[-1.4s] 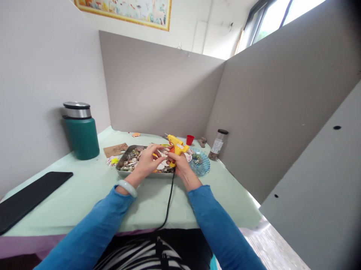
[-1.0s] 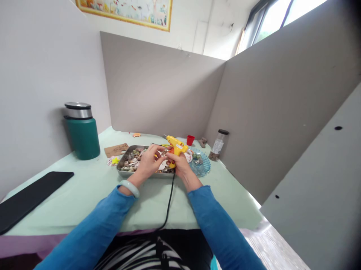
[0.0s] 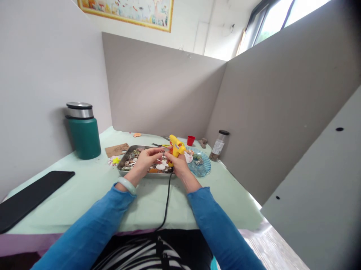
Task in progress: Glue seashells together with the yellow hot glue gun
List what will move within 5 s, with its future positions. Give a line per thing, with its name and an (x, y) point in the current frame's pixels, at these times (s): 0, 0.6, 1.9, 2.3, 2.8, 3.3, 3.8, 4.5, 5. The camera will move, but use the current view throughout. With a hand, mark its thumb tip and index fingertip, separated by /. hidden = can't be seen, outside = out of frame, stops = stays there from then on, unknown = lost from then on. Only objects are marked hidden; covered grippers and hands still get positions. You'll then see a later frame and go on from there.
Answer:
small brownish seashell: (163, 151) (163, 151) (163, 151) (162, 151) (162, 151) (162, 151) (162, 152) (155, 150) (154, 152)
left hand: (166, 154)/(164, 151) (166, 154)/(163, 153) (165, 154)/(163, 150) (165, 153)/(162, 152) (165, 153)/(162, 152) (160, 154)/(163, 154) (160, 155)/(162, 156) (157, 150)/(155, 148) (156, 151)/(154, 150)

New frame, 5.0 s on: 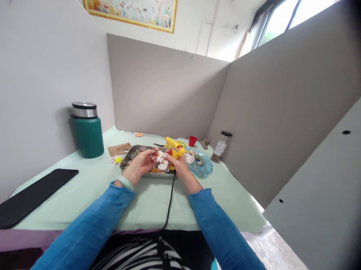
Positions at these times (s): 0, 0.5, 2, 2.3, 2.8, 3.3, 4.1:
small brownish seashell: (156, 152) (158, 151) (166, 153) (164, 152) (160, 149) (167, 158) (160, 152)
left hand: (158, 151)/(156, 150) (162, 152)/(158, 153) (161, 157)/(165, 152) (162, 157)/(164, 152) (160, 153)/(163, 151) (167, 159)/(167, 159) (164, 154)/(162, 155)
right hand: (165, 154)/(167, 152) (165, 154)/(168, 152) (165, 156)/(167, 152) (163, 158)/(165, 153) (166, 155)/(168, 151) (167, 160)/(170, 159) (168, 155)/(169, 151)

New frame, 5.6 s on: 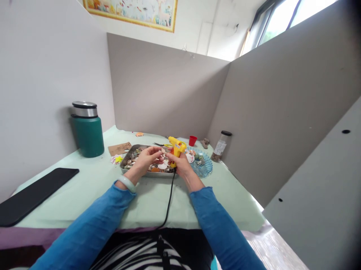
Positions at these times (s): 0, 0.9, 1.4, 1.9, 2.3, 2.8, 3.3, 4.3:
small brownish seashell: (162, 151) (163, 152) (164, 152) (158, 150) (157, 149) (154, 146) stops
left hand: (166, 153)/(164, 151) (167, 154)/(166, 153) (167, 154)/(164, 153) (160, 149)/(158, 149) (159, 149)/(157, 148) (156, 147)/(154, 146) (155, 146)/(153, 145) (154, 145)/(151, 144)
right hand: (167, 154)/(169, 150) (165, 154)/(168, 151) (166, 153)/(168, 151) (165, 155)/(168, 152) (166, 154)/(168, 152) (170, 150)/(168, 157) (167, 154)/(167, 163) (166, 154)/(168, 164)

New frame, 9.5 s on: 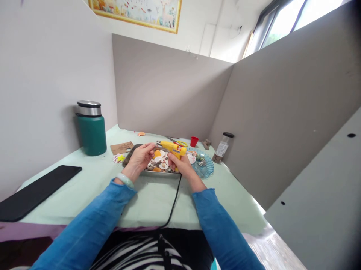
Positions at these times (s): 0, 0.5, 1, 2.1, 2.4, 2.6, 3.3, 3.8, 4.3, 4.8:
yellow hot glue gun: (177, 150) (176, 150) (152, 160) (154, 164) stops
small brownish seashell: (155, 146) (153, 145) (150, 141) (161, 148) stops
left hand: (156, 144)/(154, 144) (155, 144)/(153, 144) (149, 139)/(147, 140) (163, 149)/(159, 149) (163, 149)/(160, 150) (164, 149)/(160, 150) (166, 151)/(161, 152) (166, 151)/(161, 153) (164, 150)/(161, 151) (164, 150)/(163, 147)
right hand: (168, 154)/(170, 162) (167, 154)/(170, 162) (157, 155)/(156, 157) (168, 147)/(170, 149) (164, 150)/(166, 150) (163, 150)/(164, 150) (166, 150)/(166, 150) (166, 151)/(163, 151) (166, 151)/(165, 150) (169, 149)/(167, 150)

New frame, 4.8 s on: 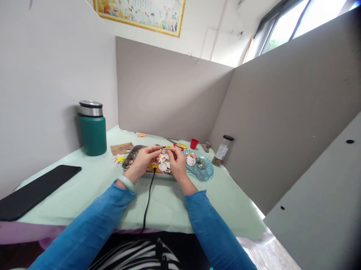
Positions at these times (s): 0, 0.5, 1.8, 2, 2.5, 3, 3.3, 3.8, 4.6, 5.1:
left hand: (164, 152)/(163, 149) (164, 151)/(161, 151) (167, 153)/(166, 153) (167, 152)/(166, 151) (167, 155)/(164, 156) (167, 152)/(164, 155) (166, 152)/(162, 156) (165, 152)/(161, 156) (163, 147)/(162, 154) (164, 151)/(161, 151)

